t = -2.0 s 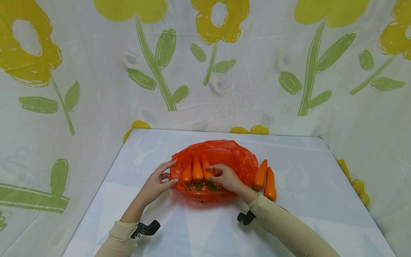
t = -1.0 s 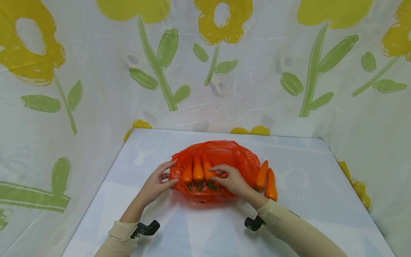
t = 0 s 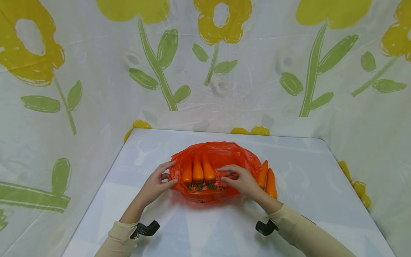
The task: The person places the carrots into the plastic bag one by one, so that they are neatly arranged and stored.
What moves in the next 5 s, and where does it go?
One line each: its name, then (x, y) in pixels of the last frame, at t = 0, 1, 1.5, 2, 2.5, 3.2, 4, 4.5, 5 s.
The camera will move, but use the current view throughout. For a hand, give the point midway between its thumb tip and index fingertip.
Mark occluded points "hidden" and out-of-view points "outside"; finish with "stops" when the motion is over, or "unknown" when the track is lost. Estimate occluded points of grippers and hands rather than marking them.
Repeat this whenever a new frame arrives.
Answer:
right hand: (218, 176) (230, 176) (236, 177) (242, 178) (249, 180) (258, 182) (267, 184) (271, 185) (267, 189)

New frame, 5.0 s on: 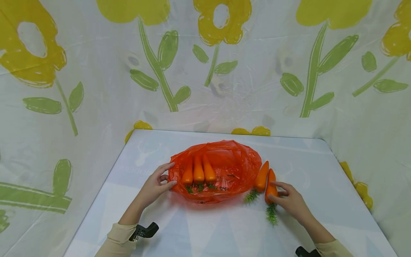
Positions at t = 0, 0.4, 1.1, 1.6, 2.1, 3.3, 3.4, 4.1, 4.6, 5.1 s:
orange toy carrot with green leaves: (271, 188) (272, 186) (285, 184) (285, 183) (286, 183) (282, 179) (281, 179) (279, 176) (274, 173) (268, 174)
right hand: (268, 190) (268, 191) (283, 190) (284, 189) (285, 189) (282, 186) (281, 186) (279, 184) (277, 180) (276, 179)

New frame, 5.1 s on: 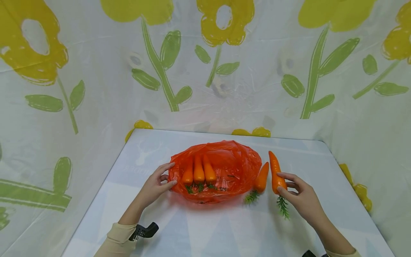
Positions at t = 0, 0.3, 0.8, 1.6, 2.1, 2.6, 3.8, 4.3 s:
orange toy carrot with green leaves: (277, 173) (276, 173) (272, 173) (263, 173) (254, 174) (245, 174) (231, 173) (224, 170)
right hand: (276, 180) (276, 180) (273, 181) (264, 182) (255, 183) (246, 183) (230, 178) (222, 172)

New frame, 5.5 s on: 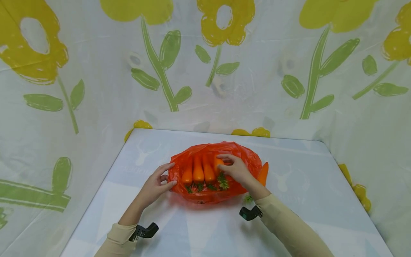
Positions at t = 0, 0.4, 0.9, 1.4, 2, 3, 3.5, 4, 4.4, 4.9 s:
right hand: (215, 161) (215, 164) (215, 169) (215, 172) (215, 173) (217, 173) (220, 172) (225, 172) (228, 174) (235, 173)

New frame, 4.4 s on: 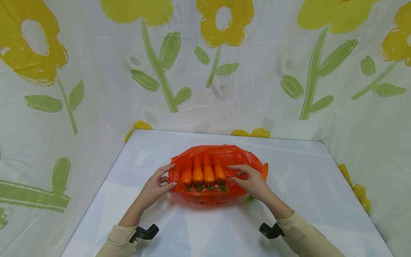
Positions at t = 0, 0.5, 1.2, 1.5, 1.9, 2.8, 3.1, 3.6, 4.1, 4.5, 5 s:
orange toy carrot with green leaves: (265, 174) (265, 174) (265, 174) (265, 174) (265, 174) (265, 174) (265, 174) (262, 179) (262, 177) (270, 179) (281, 180)
right hand: (228, 175) (234, 173) (249, 175) (251, 176) (256, 177) (264, 179) (264, 182) (258, 183) (257, 183) (266, 185) (277, 187)

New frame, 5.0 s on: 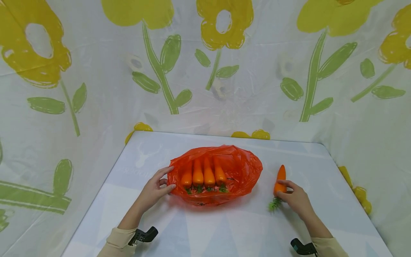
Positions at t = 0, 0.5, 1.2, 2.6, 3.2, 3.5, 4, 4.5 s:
orange toy carrot with green leaves: (281, 181) (281, 180) (281, 180) (278, 176) (278, 171) (278, 170) (275, 168) (271, 168)
right hand: (277, 188) (277, 187) (277, 187) (275, 183) (277, 177) (277, 176) (276, 175) (271, 176)

